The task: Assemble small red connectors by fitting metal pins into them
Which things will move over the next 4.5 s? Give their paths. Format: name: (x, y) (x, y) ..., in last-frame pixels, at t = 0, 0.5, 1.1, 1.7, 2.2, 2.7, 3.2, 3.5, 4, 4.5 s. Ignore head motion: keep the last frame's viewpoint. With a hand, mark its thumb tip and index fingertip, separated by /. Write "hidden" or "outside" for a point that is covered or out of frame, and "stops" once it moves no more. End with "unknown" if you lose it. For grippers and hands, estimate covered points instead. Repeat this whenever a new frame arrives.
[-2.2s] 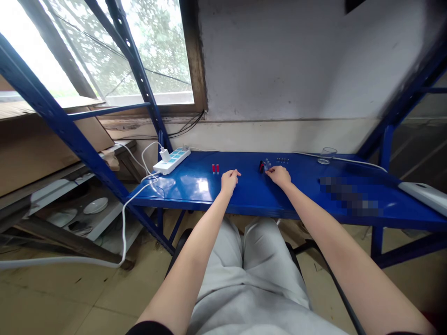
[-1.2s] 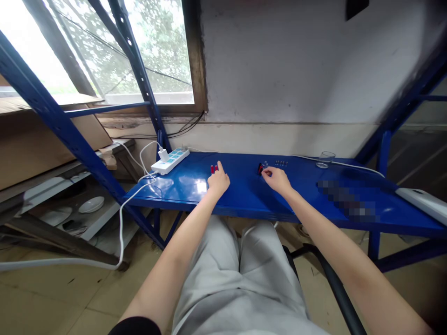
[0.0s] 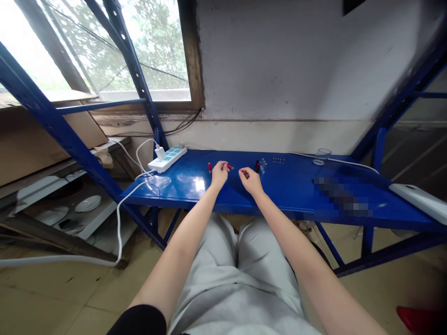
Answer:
small red connector: (229, 167) (234, 169) (236, 171) (235, 171) (233, 170) (227, 168) (236, 174) (237, 173) (240, 169) (241, 170)
left hand: (225, 164)/(228, 163) (232, 169)/(234, 167) (233, 169)/(235, 168) (231, 167)/(233, 170) (229, 165)/(231, 171) (224, 164)/(225, 168) (236, 169)/(235, 171) (237, 169)/(238, 171) (233, 169)/(234, 170) (233, 172)/(236, 173)

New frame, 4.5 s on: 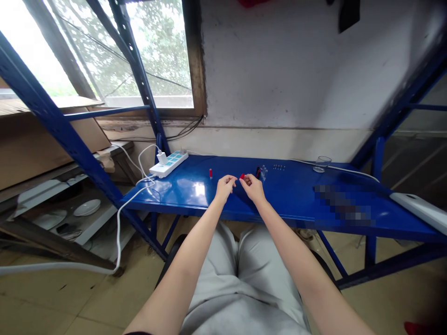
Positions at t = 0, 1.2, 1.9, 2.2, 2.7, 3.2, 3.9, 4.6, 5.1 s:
small red connector: (242, 177) (260, 176) stops
small red connector: (211, 174) (211, 174) (211, 174) (211, 174) (211, 174) (211, 174) (218, 173) (225, 172) (234, 177)
small clear connector sleeve: (210, 169) (210, 169) (210, 169) (210, 169) (210, 169) (210, 169) (219, 172) (228, 175) (239, 177)
left hand: (235, 178)/(237, 180) (236, 180)/(238, 182) (235, 181)/(239, 182) (235, 181)/(238, 182) (235, 181)/(238, 182) (233, 178)/(236, 180) (217, 165)/(215, 161) (223, 165)/(226, 171) (231, 172)/(235, 175)
right hand: (241, 179)/(242, 181) (259, 180)/(261, 181) (264, 182)/(266, 182) (263, 180)/(266, 182) (266, 181)/(270, 179) (244, 173)/(240, 170) (243, 177)/(239, 175) (242, 177)/(239, 176) (241, 176)/(239, 179)

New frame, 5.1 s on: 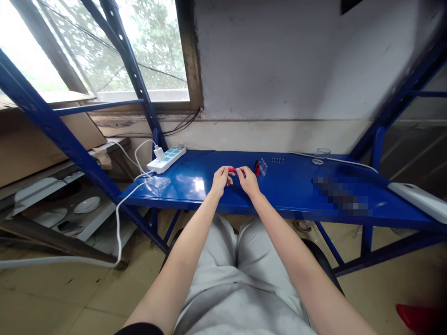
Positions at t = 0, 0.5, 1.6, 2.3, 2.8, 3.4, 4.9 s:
small red connector: (231, 170) (232, 172) (235, 175) (233, 175) (249, 170) (258, 174) hidden
small clear connector sleeve: (236, 170) (237, 172) (234, 170) hidden hidden (263, 174) (265, 179)
right hand: (238, 169)/(237, 173) (239, 170)/(239, 175) (238, 171)/(236, 172) (233, 176)/(233, 178) (247, 172)/(248, 175) (257, 177)/(259, 179) (264, 179)/(266, 179)

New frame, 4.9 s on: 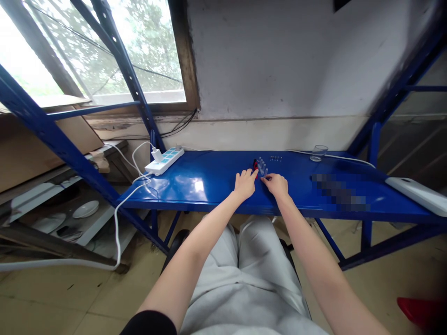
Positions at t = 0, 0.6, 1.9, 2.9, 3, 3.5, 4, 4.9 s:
small red connector: hidden (249, 171) (236, 169) (242, 173) (242, 173) (240, 171) (238, 171) (220, 166)
small clear connector sleeve: (263, 178) (263, 177) (243, 172) (245, 177) (245, 177) hidden hidden hidden
left hand: (253, 179)/(258, 170) (243, 172)/(244, 171) (231, 171)/(232, 168) (238, 171)/(241, 168) (238, 171)/(241, 169) (241, 173)/(240, 170) (241, 174)/(241, 176) (222, 171)/(220, 172)
right hand: (262, 178)/(265, 178) (263, 176)/(263, 177) (244, 177)/(246, 178) (243, 178)/(245, 178) (243, 178)/(245, 178) (242, 177)/(244, 177) (244, 176)/(243, 176) (244, 178)/(241, 174)

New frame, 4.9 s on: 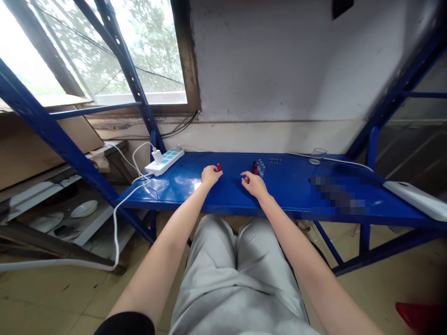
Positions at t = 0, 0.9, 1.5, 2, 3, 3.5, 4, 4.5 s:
small red connector: (256, 172) (256, 172) (256, 172) (254, 173) (251, 175) (244, 174) stops
small red connector: (219, 167) (210, 168) stops
small clear connector sleeve: (263, 173) (263, 173) (263, 173) (263, 173) (263, 173) (260, 173) (249, 175) (248, 176)
left hand: (221, 172)/(220, 173) (211, 173)/(209, 174) (240, 171)/(241, 167) (253, 179)/(257, 169) (249, 175)/(250, 176) (241, 174)/(240, 175) (239, 173)/(239, 173) (238, 171)/(239, 169)
right hand: (244, 180)/(240, 176) (245, 177)/(242, 175) (272, 172)/(274, 165) (261, 177)/(264, 174) (262, 176)/(263, 175) (261, 177)/(261, 177) (251, 180)/(251, 181) (251, 180)/(251, 181)

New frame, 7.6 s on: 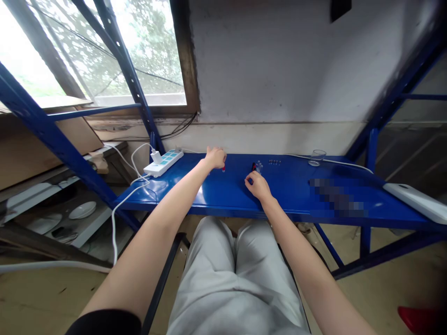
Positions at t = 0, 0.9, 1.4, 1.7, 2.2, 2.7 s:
small red connector: (223, 168) (213, 172) stops
left hand: (223, 164)/(224, 163) (212, 166)/(214, 166) (212, 165)/(213, 166) (213, 165)/(214, 166) (220, 160)/(220, 160) (244, 176)/(252, 165)
right hand: (247, 180)/(246, 182) (247, 180)/(247, 182) (247, 180)/(247, 182) (248, 180)/(247, 182) (253, 177)/(251, 180) (261, 179)/(258, 176)

